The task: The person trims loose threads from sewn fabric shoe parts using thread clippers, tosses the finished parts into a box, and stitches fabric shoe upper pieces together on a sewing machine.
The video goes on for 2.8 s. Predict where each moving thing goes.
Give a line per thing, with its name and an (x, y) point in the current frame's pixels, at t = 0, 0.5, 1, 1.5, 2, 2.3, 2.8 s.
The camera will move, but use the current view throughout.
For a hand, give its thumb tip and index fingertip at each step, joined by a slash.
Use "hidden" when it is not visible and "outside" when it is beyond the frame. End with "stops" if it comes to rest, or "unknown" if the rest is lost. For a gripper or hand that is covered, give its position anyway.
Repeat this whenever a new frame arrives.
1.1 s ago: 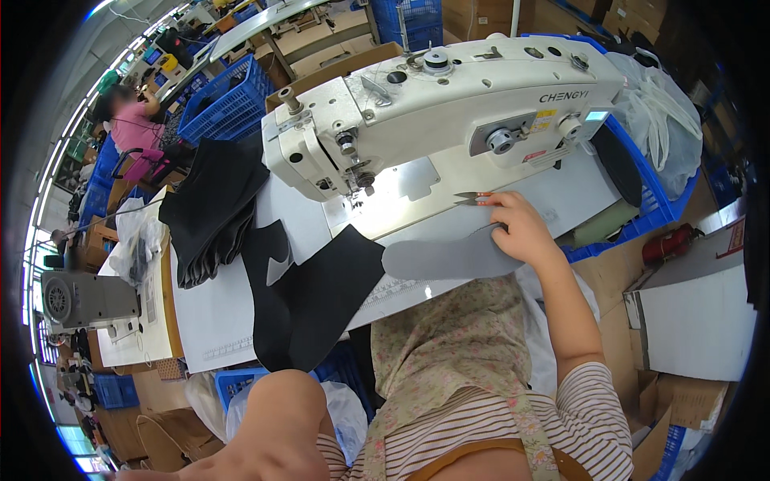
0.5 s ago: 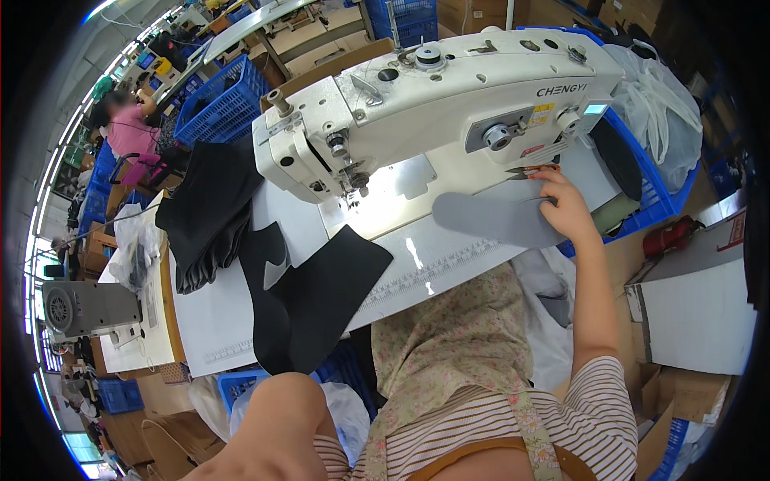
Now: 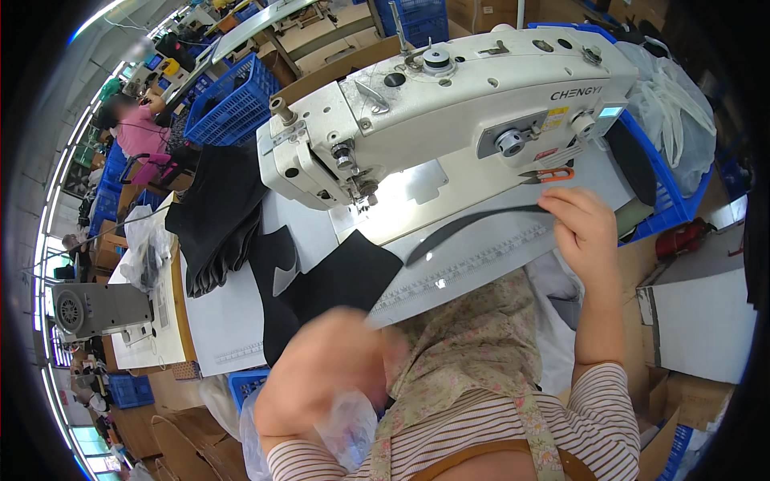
gray and black fabric insole piece: (479, 216) (453, 231) (456, 218) (451, 213) (452, 204) (449, 194) (453, 192)
black fabric shoe upper piece: (320, 290) (302, 315) (330, 322) (334, 322) stops
left hand: (333, 408)/(350, 394) (364, 284)/(360, 248) (369, 260)/(362, 229) (373, 254)/(367, 225) (374, 249)/(368, 220) (374, 244)/(367, 218) (373, 243)/(366, 219)
right hand: (554, 223)/(541, 207) (499, 254)/(486, 232) (405, 237)/(390, 219) (397, 232)/(388, 222) (400, 229)/(390, 219) (400, 222)/(397, 217) (402, 221)/(392, 214)

